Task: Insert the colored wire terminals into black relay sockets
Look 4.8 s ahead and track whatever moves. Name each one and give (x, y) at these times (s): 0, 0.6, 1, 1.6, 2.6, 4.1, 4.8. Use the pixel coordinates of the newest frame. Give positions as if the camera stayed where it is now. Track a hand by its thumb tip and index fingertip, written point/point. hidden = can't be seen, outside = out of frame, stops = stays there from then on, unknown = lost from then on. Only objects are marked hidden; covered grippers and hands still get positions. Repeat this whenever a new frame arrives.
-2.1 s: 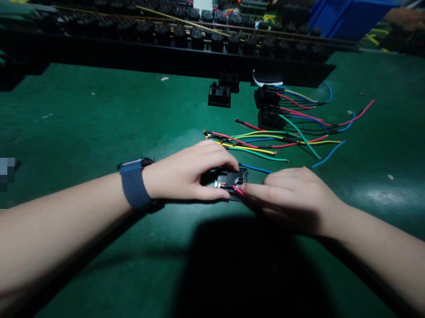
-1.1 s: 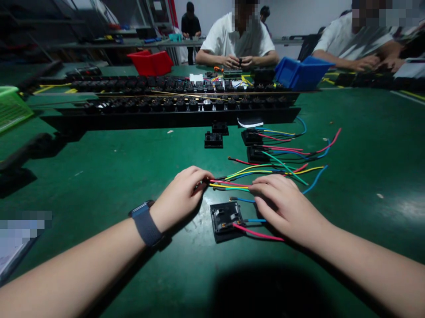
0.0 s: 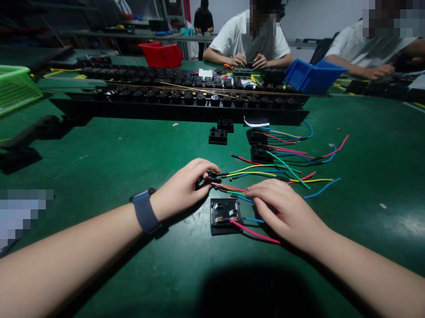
red wire with terminal: (244, 192) (243, 191) (245, 188) (247, 187) (250, 197) (245, 208) (254, 200)
short yellow wire with terminal: hidden hidden (234, 187) (235, 188) (238, 188) (238, 188) (245, 176)
green wire with terminal: (239, 194) (234, 193) (233, 187) (233, 178) (241, 195) (245, 195) (245, 195)
left hand: (208, 183)/(219, 176) (211, 183)/(219, 174) (213, 185)/(219, 176) (215, 183)/(218, 179) (216, 186)/(221, 184) (223, 202)/(228, 200) (214, 182)/(213, 176)
right hand: (256, 202)/(244, 198) (256, 203)/(243, 198) (260, 201)/(246, 196) (262, 202)/(250, 194) (258, 207)/(245, 196) (256, 216)/(243, 209) (253, 202)/(247, 199)

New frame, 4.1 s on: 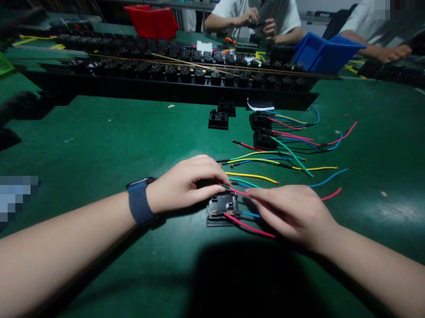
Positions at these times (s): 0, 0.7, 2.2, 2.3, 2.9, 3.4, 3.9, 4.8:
red wire with terminal: (248, 195) (256, 187) stops
long yellow wire with terminal: (292, 168) (292, 168) (257, 172) (257, 173) (259, 183) (256, 189) (240, 196) (266, 185)
short yellow wire with terminal: (250, 176) (247, 162) (244, 167) (244, 167) (250, 172) stops
blue wire with terminal: (312, 185) (312, 185) (312, 185) (318, 185) (322, 189) (317, 191) stops
left hand: (225, 189)/(229, 187) (214, 168)/(213, 163) (215, 168)/(214, 166) (216, 168)/(214, 166) (221, 180)/(223, 175) (222, 185)/(226, 181) (223, 187)/(226, 186) (214, 177)/(214, 180)
right hand: (258, 203)/(245, 196) (255, 190)/(248, 186) (263, 187)/(257, 178) (263, 188)/(258, 180) (262, 189)/(272, 198) (261, 196)/(254, 183) (258, 207)/(241, 202) (258, 187)/(254, 175)

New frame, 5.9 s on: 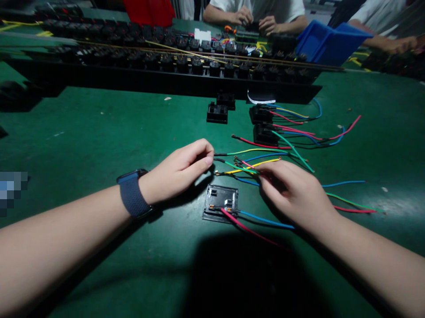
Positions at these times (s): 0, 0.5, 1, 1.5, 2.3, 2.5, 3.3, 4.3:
red wire with terminal: (258, 172) (257, 172) (252, 179) (245, 196) (256, 194) (254, 196) (250, 207) (249, 208)
long yellow wire with terminal: (254, 172) (250, 175) (259, 180) stops
green wire with terminal: (246, 170) (242, 175) (313, 190) stops
left hand: (215, 157)/(211, 164) (212, 158)/(208, 168) (220, 173)/(223, 163) (224, 192)/(228, 189) (225, 195)/(232, 194) (225, 197)/(232, 196) (226, 197)/(230, 195) (223, 215)/(236, 196)
right hand: (263, 180)/(255, 174) (264, 180)/(255, 173) (261, 191)/(250, 183) (254, 203)/(241, 196) (255, 192)/(260, 206) (253, 195)/(250, 203) (250, 210)/(249, 219) (247, 211)/(257, 225)

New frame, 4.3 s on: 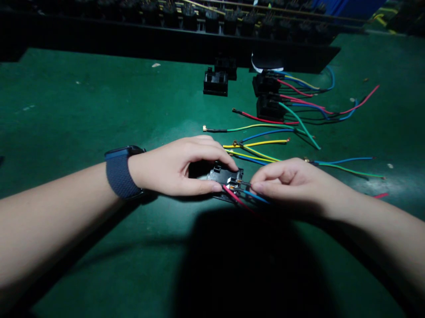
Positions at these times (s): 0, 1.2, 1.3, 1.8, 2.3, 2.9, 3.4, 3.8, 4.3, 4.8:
left hand: (222, 193)/(237, 174) (223, 198)/(235, 175) (224, 198)/(236, 175) stops
right hand: (248, 188)/(259, 203) (250, 187)/(259, 199) (249, 188)/(258, 199) (248, 189)/(258, 200) (244, 182)/(260, 199) (245, 191)/(260, 201) (246, 190)/(261, 204) (245, 189)/(261, 206) (245, 193)/(267, 202) (246, 192)/(269, 207)

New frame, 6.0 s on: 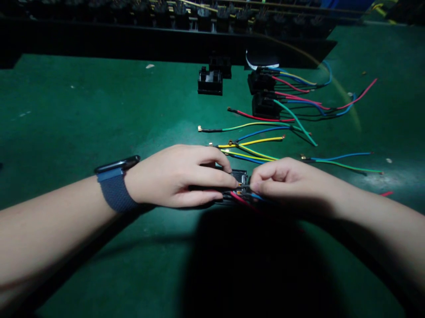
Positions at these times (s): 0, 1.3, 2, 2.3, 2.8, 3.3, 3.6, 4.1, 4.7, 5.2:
left hand: (220, 196)/(238, 189) (211, 167)/(200, 176) (222, 178)/(199, 179) (219, 173)/(201, 176) (222, 185)/(197, 183) (217, 187)/(231, 184) (217, 190)/(232, 189) stops
right hand: (251, 196)/(263, 199) (249, 195)/(261, 200) (250, 195)/(263, 200) (249, 196)/(263, 201) (248, 197)/(263, 201) (244, 195)/(255, 203) (244, 197)/(256, 202) (246, 195)/(262, 197) (247, 194)/(261, 198) (247, 192)/(258, 198)

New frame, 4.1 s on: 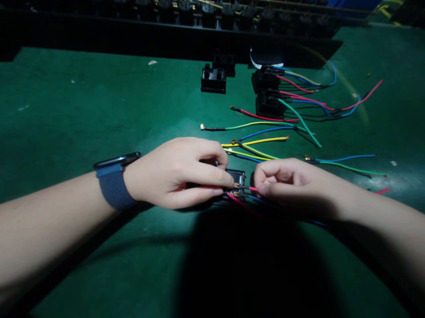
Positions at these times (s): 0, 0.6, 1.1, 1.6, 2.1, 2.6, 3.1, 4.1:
right hand: (249, 196)/(265, 198) (250, 194)/(264, 199) (251, 192)/(261, 199) (250, 192)/(262, 200) (250, 194)/(261, 200) stops

